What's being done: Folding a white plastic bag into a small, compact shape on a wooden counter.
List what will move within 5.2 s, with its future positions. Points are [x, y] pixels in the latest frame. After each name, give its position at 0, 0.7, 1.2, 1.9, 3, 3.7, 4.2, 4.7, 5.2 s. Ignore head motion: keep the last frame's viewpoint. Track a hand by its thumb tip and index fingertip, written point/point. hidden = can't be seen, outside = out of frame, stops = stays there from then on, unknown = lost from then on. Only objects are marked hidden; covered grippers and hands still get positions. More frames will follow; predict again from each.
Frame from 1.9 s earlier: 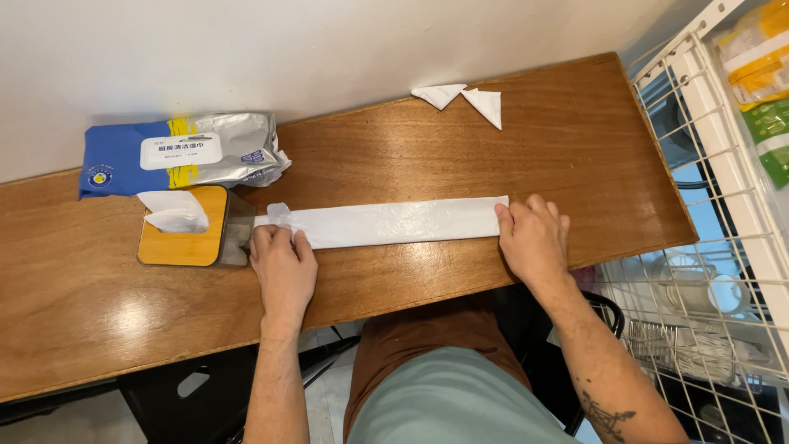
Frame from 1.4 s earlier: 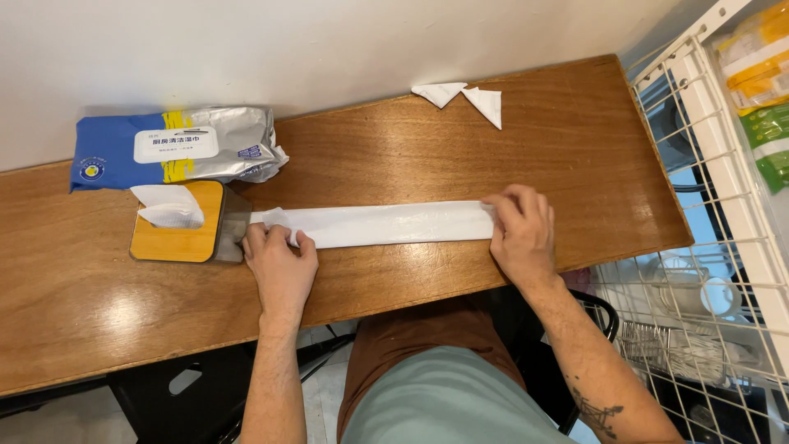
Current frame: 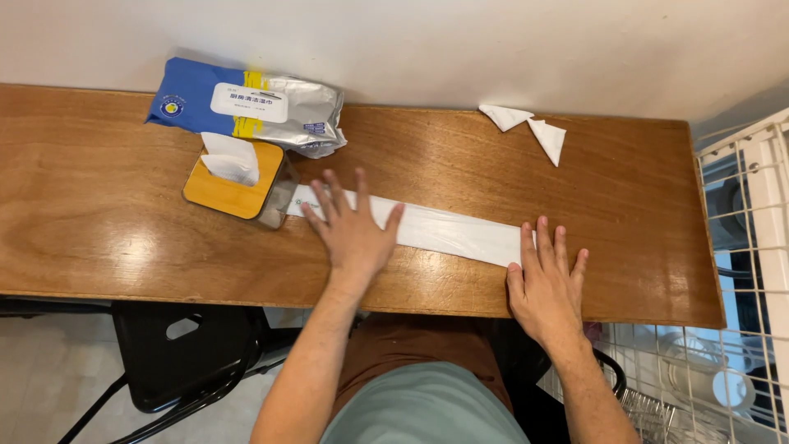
left hand: [402, 209]/[361, 173] [527, 275]/[529, 265] [535, 267]/[538, 260] [543, 247]/[530, 254] [503, 266]/[505, 248] [512, 248]/[518, 231] [509, 251]/[513, 225] [503, 259]/[512, 227] [497, 269]/[502, 245]
right hand: [511, 266]/[525, 226] [527, 287]/[541, 224] [553, 273]/[543, 235] [548, 245]/[547, 239] [529, 237]/[540, 237] [527, 234]/[544, 234] [546, 228]/[545, 220] [530, 249]/[549, 236] [504, 248]/[539, 219]

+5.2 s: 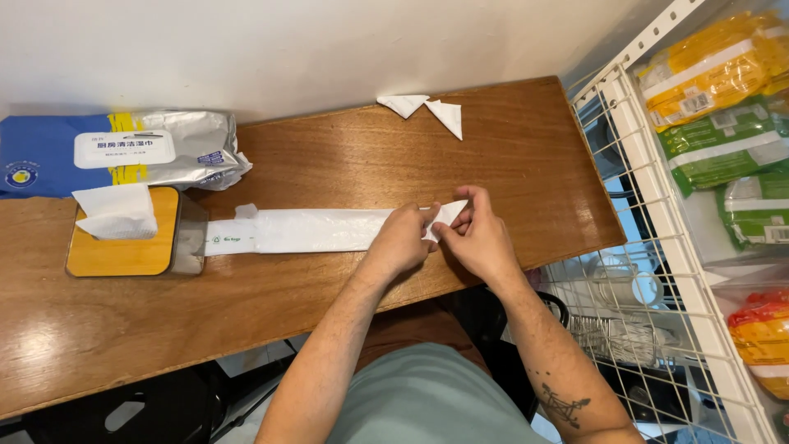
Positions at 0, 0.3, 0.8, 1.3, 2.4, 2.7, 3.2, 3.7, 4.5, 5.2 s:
white plastic bag: [333, 231] [323, 231] [320, 231] [321, 229] [317, 230] [316, 230] [313, 230] [311, 230] [314, 234] [307, 234]
left hand: [436, 249]/[435, 226] [428, 249]/[436, 219] [414, 210]/[408, 196] [415, 214]/[410, 200] [399, 220]/[402, 211] [401, 218]/[405, 211] [395, 218]/[401, 216] [383, 208]/[398, 212] [402, 246]/[401, 228] [402, 260]/[398, 252]
right hand: [436, 229]/[460, 193] [432, 239]/[450, 186] [424, 244]/[422, 214] [426, 231]/[438, 211] [412, 221]/[422, 213] [417, 219]/[423, 213] [425, 241]/[414, 229] [429, 257]/[409, 244] [424, 246]/[423, 240] [396, 237]/[408, 235]

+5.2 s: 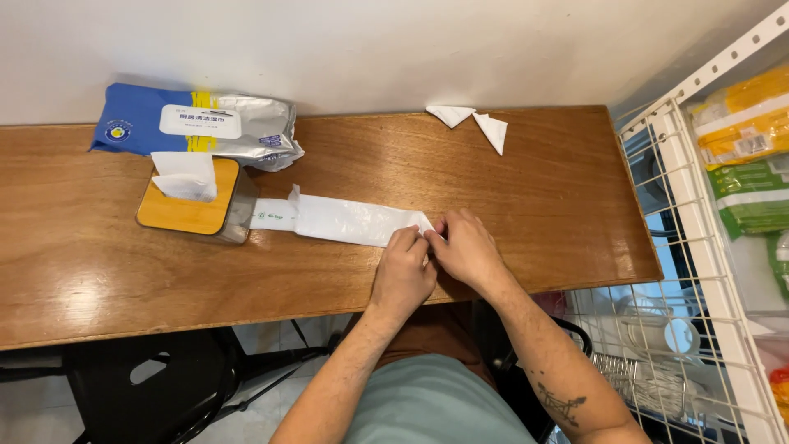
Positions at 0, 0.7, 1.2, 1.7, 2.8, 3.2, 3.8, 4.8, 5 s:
white plastic bag: [345, 221] [337, 222] [332, 223] [328, 223] [315, 222] stops
left hand: [430, 259]/[428, 250] [419, 242]/[420, 221] [389, 242]/[389, 240] [386, 248]/[385, 244] [372, 246]/[366, 243] [374, 246]/[363, 242] [368, 245]/[361, 254] [338, 217]/[343, 213] [339, 215]/[348, 211]
right hand: [428, 234]/[440, 236] [424, 220]/[423, 220] [412, 223]/[419, 216] [414, 248]/[406, 243] [391, 236]/[379, 218] [398, 223]/[373, 222] [355, 216]/[347, 207] [348, 249]/[369, 223] [355, 242]/[358, 225]

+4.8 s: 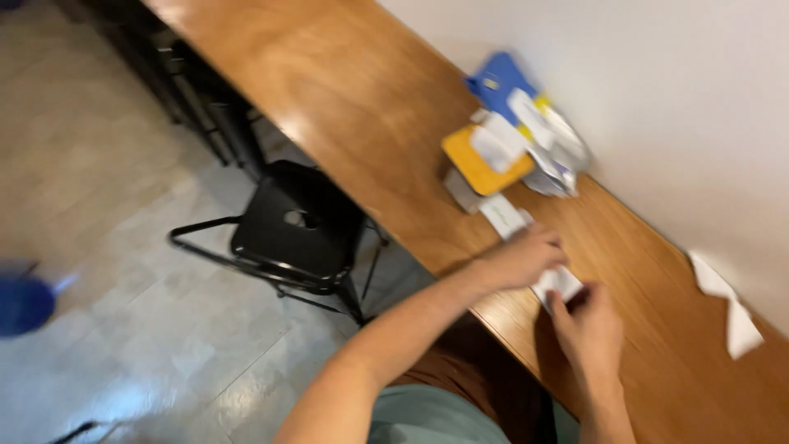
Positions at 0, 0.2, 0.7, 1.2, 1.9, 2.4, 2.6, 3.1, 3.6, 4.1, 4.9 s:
white plastic bag: [533, 249] [529, 247] [520, 237] [522, 240] [521, 241] [523, 236] [520, 236] [527, 238] [556, 260] [569, 275] [583, 283]
left hand: [558, 265]/[564, 265] [554, 263]/[565, 267] [552, 259]/[559, 265] [535, 292]/[536, 291] [564, 293]/[567, 284] [530, 250]/[523, 253] [518, 252]/[515, 251] [526, 263]/[516, 266] [554, 292]/[541, 290] [556, 290]/[550, 290] [559, 305]/[558, 301]
right hand: [550, 294]/[578, 292] [557, 294]/[571, 285] [559, 321]/[542, 284] [554, 315]/[543, 282] [569, 276]/[553, 267] [552, 254]/[550, 250] [549, 251]/[551, 248] [556, 280]/[550, 259] [583, 298]/[580, 294] [571, 318]/[574, 290] [579, 279]/[597, 264]

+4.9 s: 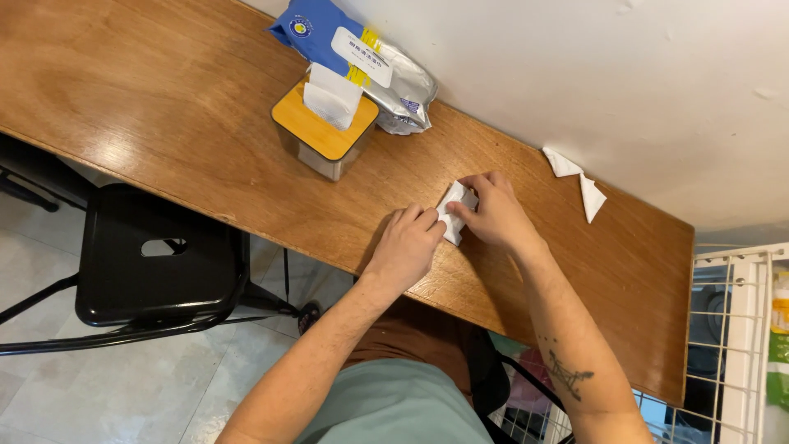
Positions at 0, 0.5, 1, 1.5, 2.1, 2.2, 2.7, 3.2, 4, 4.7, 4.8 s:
white plastic bag: [455, 211] [455, 228] [463, 241] [458, 238] [449, 247] [448, 249] [448, 240] [466, 265] [477, 282] [447, 297] [452, 295]
left hand: [440, 241]/[439, 237] [453, 247]/[448, 228] [466, 236]/[470, 211] [458, 251]/[467, 219] [455, 268]/[449, 228] [447, 272]/[446, 233] [466, 245]/[454, 236] [481, 273]/[479, 253] [475, 283]/[471, 294] [454, 307]/[434, 323] [450, 314]/[446, 309]
right hand: [450, 209]/[463, 187] [462, 229]/[452, 216] [453, 244]/[464, 210] [462, 238]/[474, 211] [464, 246]/[454, 230] [459, 248]/[453, 230] [457, 264]/[471, 239] [476, 277]/[482, 261] [477, 302]/[493, 291] [464, 310]/[470, 300] [470, 306]/[471, 298]

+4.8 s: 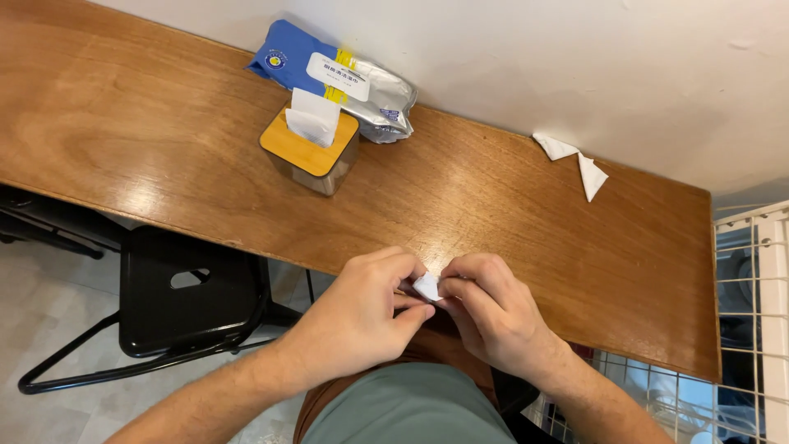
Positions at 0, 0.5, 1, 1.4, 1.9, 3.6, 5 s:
white plastic bag: [427, 287] [434, 290] [448, 279] [438, 279] [433, 271] [437, 283] [456, 308]
left hand: [427, 306]/[422, 301] [438, 304]/[423, 304] [432, 307]/[450, 261] [431, 308]/[455, 252] [434, 290]/[442, 242] [405, 349]/[421, 282] [448, 309]/[460, 315]
right hand: [444, 295]/[446, 287] [445, 298]/[441, 285] [447, 290]/[451, 293] [439, 287]/[439, 294] [448, 274]/[441, 276] [448, 276]/[444, 277] [466, 294]/[450, 279]

